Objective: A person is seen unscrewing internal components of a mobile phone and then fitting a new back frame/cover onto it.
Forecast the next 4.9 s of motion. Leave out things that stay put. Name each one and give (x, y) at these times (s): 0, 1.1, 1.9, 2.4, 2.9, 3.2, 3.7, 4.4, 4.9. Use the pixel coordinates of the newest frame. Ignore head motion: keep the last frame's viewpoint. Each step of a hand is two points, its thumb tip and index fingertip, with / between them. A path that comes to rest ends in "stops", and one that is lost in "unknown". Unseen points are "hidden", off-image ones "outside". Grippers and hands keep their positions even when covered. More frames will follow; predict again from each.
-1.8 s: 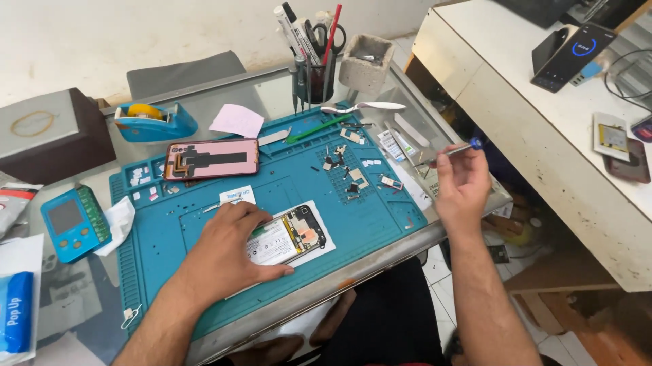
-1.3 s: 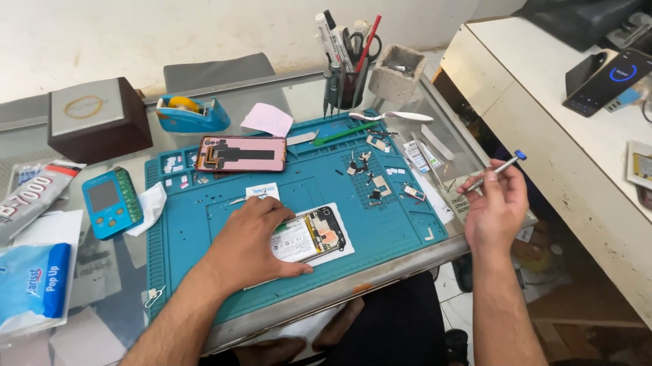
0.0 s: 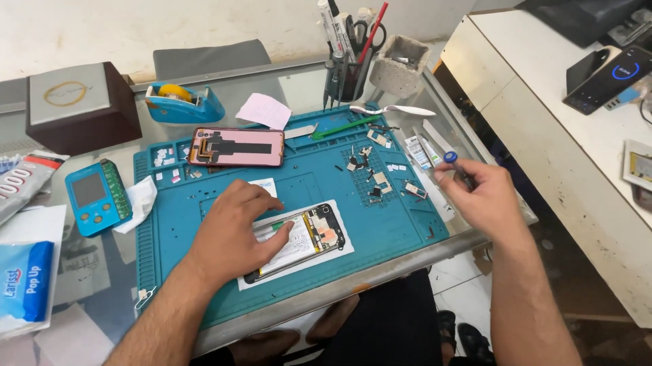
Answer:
silver precision screwdriver with blue cap: (461, 174) (480, 191) (479, 197) (484, 195) (388, 173) (341, 163) (332, 169) stops
left hand: (290, 225)/(282, 209) (299, 244)/(291, 216) (302, 243)/(293, 215) (301, 243)/(292, 215) (304, 226)/(298, 215) (300, 216)/(295, 196) (302, 215)/(299, 205) (302, 214)/(299, 208) (299, 213)/(297, 210)
right hand: (437, 180)/(438, 172) (457, 202)/(480, 173) (453, 209)/(499, 174) (458, 206)/(506, 172) (377, 188)/(410, 137) (331, 178)/(360, 123) (322, 184)/(351, 130) (322, 187)/(353, 135) (320, 190)/(351, 140)

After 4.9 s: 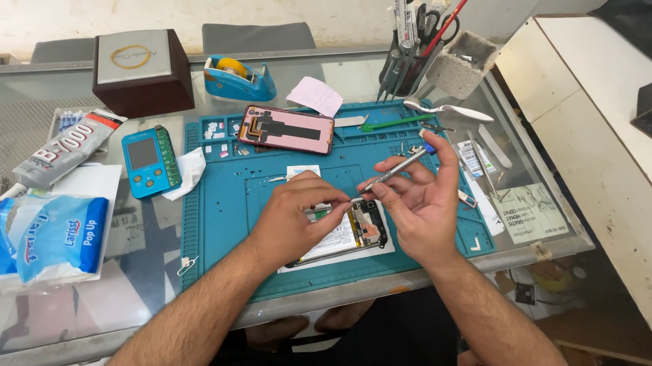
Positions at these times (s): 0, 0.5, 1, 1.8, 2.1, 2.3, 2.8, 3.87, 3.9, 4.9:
silver precision screwdriver with blue cap: (395, 170) (412, 170) (401, 193) (388, 181) (403, 177) (403, 178) (397, 180) (394, 183) (394, 182) (429, 173)
left hand: (351, 207)/(349, 203) (354, 214)/(353, 199) (362, 252)/(363, 215) stops
right hand: (378, 186)/(420, 138) (393, 186)/(441, 138) (389, 210)/(418, 166) (378, 195)/(398, 155) (393, 190)/(423, 147) (393, 193)/(422, 150) (387, 193)/(410, 151) (386, 188)/(393, 159) (386, 188)/(393, 159) (410, 189)/(460, 141)

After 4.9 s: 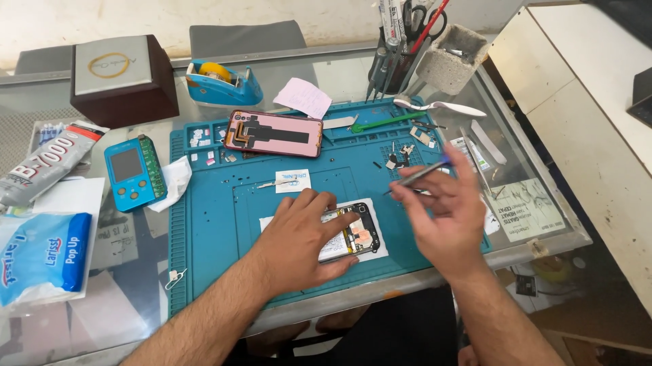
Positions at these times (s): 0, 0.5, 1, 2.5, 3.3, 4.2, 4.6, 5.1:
silver precision screwdriver with blue cap: (419, 175) (539, 195) (540, 194) (431, 170) (374, 162) (373, 166) (374, 167) (378, 184)
left hand: (353, 262)/(354, 219) (350, 264)/(345, 203) (348, 269)/(348, 211) (347, 267)/(337, 211) (339, 213)/(343, 208) (339, 214)/(340, 212) (337, 214)/(340, 210) (346, 242)/(343, 224)
right hand: (400, 191)/(448, 141) (508, 197)/(589, 176) (512, 196)/(589, 177) (410, 195)/(450, 132) (361, 183)/(390, 124) (358, 187)/(392, 126) (357, 189)/(394, 127) (367, 202)/(393, 154)

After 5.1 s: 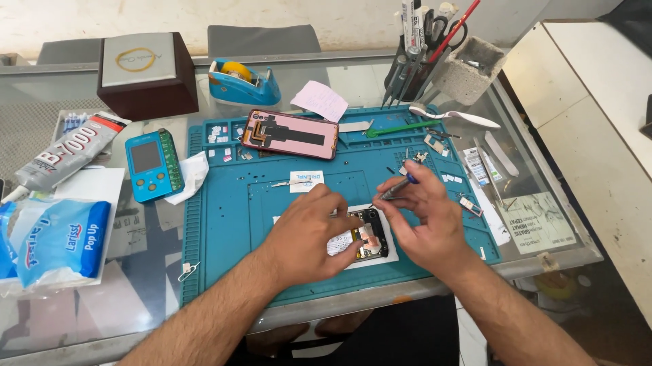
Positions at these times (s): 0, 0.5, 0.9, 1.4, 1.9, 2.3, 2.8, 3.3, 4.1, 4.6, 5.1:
silver precision screwdriver with blue cap: (395, 188) (386, 191) (383, 195) (386, 197) (386, 192) (386, 195) (383, 195) (387, 193) (386, 193) (529, 174) (560, 233)
left hand: (360, 244)/(358, 227) (356, 242)/(355, 228) (353, 240)/(352, 228) (353, 240)/(351, 228) (354, 244)/(353, 228) (353, 245)/(354, 228) (355, 245)/(354, 227) (355, 244)/(357, 229) (353, 245)/(356, 228) (352, 254)/(355, 211) (352, 277)/(347, 203)
right hand: (383, 205)/(412, 160) (379, 207)/(392, 166) (373, 206)/(381, 171) (385, 201)/(387, 173) (380, 200)/(384, 171) (376, 204)/(379, 174) (379, 206)/(374, 177) (383, 207)/(387, 170) (378, 205)/(383, 169) (505, 184)/(580, 140) (525, 243)/(604, 211)

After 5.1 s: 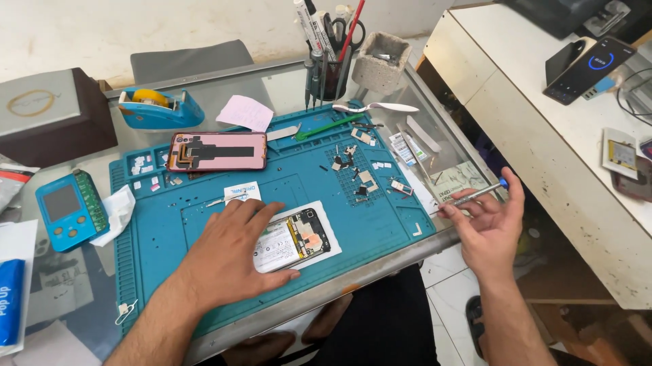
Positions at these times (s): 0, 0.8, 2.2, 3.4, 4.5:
silver precision screwdriver with blue cap: (473, 195) (463, 197) (340, 189) (314, 205) (313, 204)
left hand: (296, 278)/(280, 207) (296, 271)/(282, 210) (293, 272)/(274, 220) stops
right hand: (448, 211)/(502, 169) (439, 210)/(489, 170) (328, 210)/(358, 157) (308, 211)/(304, 185) (310, 213)/(307, 182)

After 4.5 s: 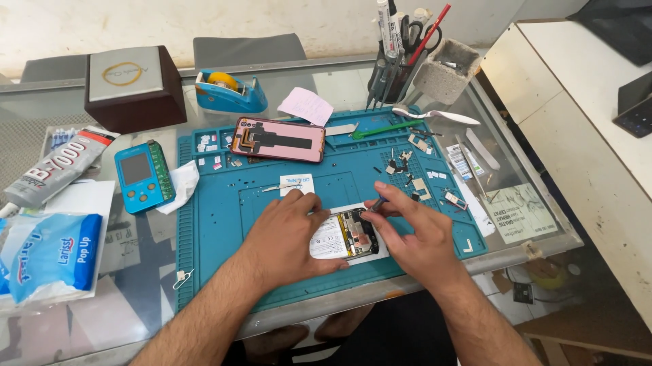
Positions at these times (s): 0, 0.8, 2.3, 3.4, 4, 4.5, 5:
silver precision screwdriver with blue cap: (376, 205) (376, 206) (530, 224) (407, 201) (396, 201) stops
left hand: (343, 264)/(328, 215) (354, 274)/(355, 233) (363, 287)/(366, 223) (356, 242)/(352, 222) (358, 239)/(355, 225) (351, 233)/(351, 227) (356, 237)/(358, 224)
right hand: (369, 213)/(375, 182) (371, 215)/(376, 179) (500, 237)/(561, 201) (390, 218)/(436, 169) (379, 219)/(426, 170) (374, 222)/(420, 173) (380, 216)/(424, 173)

